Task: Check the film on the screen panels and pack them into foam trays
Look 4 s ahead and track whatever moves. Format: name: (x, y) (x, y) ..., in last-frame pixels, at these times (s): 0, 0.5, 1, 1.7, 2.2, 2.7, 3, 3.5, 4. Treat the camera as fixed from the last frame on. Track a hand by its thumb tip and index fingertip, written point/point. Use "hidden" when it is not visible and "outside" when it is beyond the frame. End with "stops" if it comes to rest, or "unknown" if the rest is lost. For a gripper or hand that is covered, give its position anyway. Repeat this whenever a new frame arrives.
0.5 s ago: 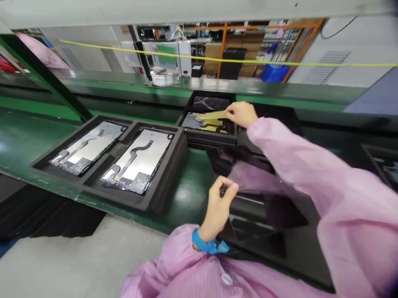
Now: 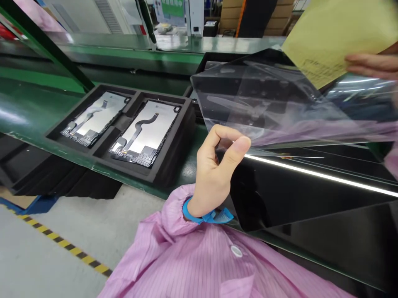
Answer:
yellow sheet of red stickers: (251, 77) (327, 56) (341, 106) (292, 117) (305, 132) (284, 128) (272, 120) (277, 116) (258, 111)
left hand: (247, 136)/(246, 150) (288, 175)/(283, 162) (280, 158)/(277, 159) (278, 157)/(279, 165) (292, 165)/(287, 171) (297, 171)/(308, 179) (297, 176)/(318, 183) (286, 157)/(270, 187) (266, 145)/(267, 163)

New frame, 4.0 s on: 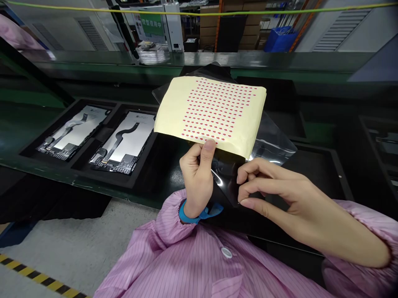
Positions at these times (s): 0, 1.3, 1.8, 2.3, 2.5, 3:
screen panel with clear film: (227, 164) (251, 186) (230, 104) (206, 81) (202, 77) (203, 77)
yellow sheet of red stickers: (210, 114) (237, 148) (213, 136) (213, 138) (208, 137) (204, 144)
left hand: (210, 140)/(218, 156) (220, 155)/(226, 159) (191, 128)/(198, 130) (199, 136)/(200, 138) (197, 137)/(199, 138) (194, 138)/(196, 140)
right hand: (244, 195)/(243, 206) (264, 146)/(255, 154) (244, 100)/(232, 102) unknown

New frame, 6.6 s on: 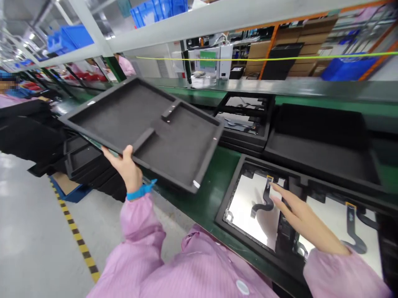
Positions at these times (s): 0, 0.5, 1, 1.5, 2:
black foam tray: (152, 128) (159, 134) stops
screen panel with clear film: (256, 207) (256, 207) (256, 207) (257, 205) (266, 189)
left hand: (133, 148)/(108, 140) (122, 137)/(119, 137) (182, 169)/(177, 167) (177, 168)/(172, 164) (228, 172)/(243, 176)
right hand: (269, 194)/(266, 181) (266, 177)/(267, 172) (268, 173)/(269, 174) (269, 171)/(269, 173) (278, 237)/(268, 235)

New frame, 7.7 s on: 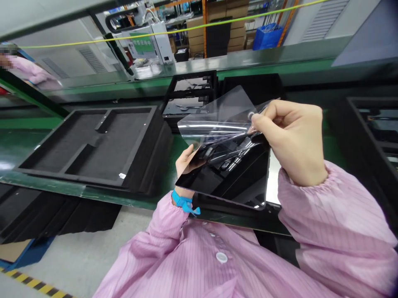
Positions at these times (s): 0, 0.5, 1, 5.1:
screen panel with clear film: (227, 161) (174, 140) (79, 115) (120, 150)
left hand: (198, 148)/(195, 141) (134, 138)/(141, 131) (63, 124)/(66, 116) (188, 145)/(183, 133)
right hand: (253, 118)/(259, 134) (221, 93)/(222, 104) (214, 195)/(204, 194) (247, 104)/(260, 125)

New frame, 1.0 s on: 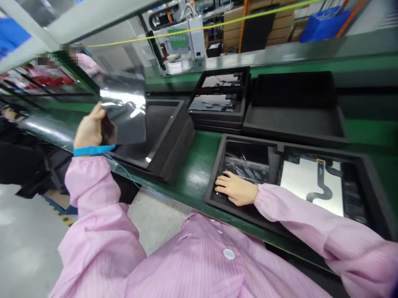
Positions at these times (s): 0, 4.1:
screen panel with clear film: (121, 103) (151, 136)
left hand: (110, 110)/(112, 104) (210, 141)/(206, 128)
right hand: (227, 196)/(217, 192) (284, 104)/(297, 128)

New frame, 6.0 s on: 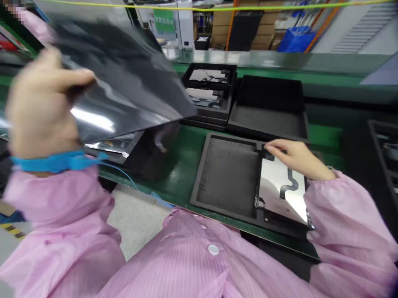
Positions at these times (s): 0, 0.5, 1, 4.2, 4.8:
screen panel with clear film: hidden (109, 110) (113, 119) (129, 121) (129, 121)
screen panel with clear film: (285, 189) (285, 189) (285, 189) (220, 195) (229, 166)
right hand: (264, 148)/(264, 149) (263, 152)/(265, 148) (264, 150)/(267, 147) (256, 254)/(236, 236) (261, 122)/(266, 140)

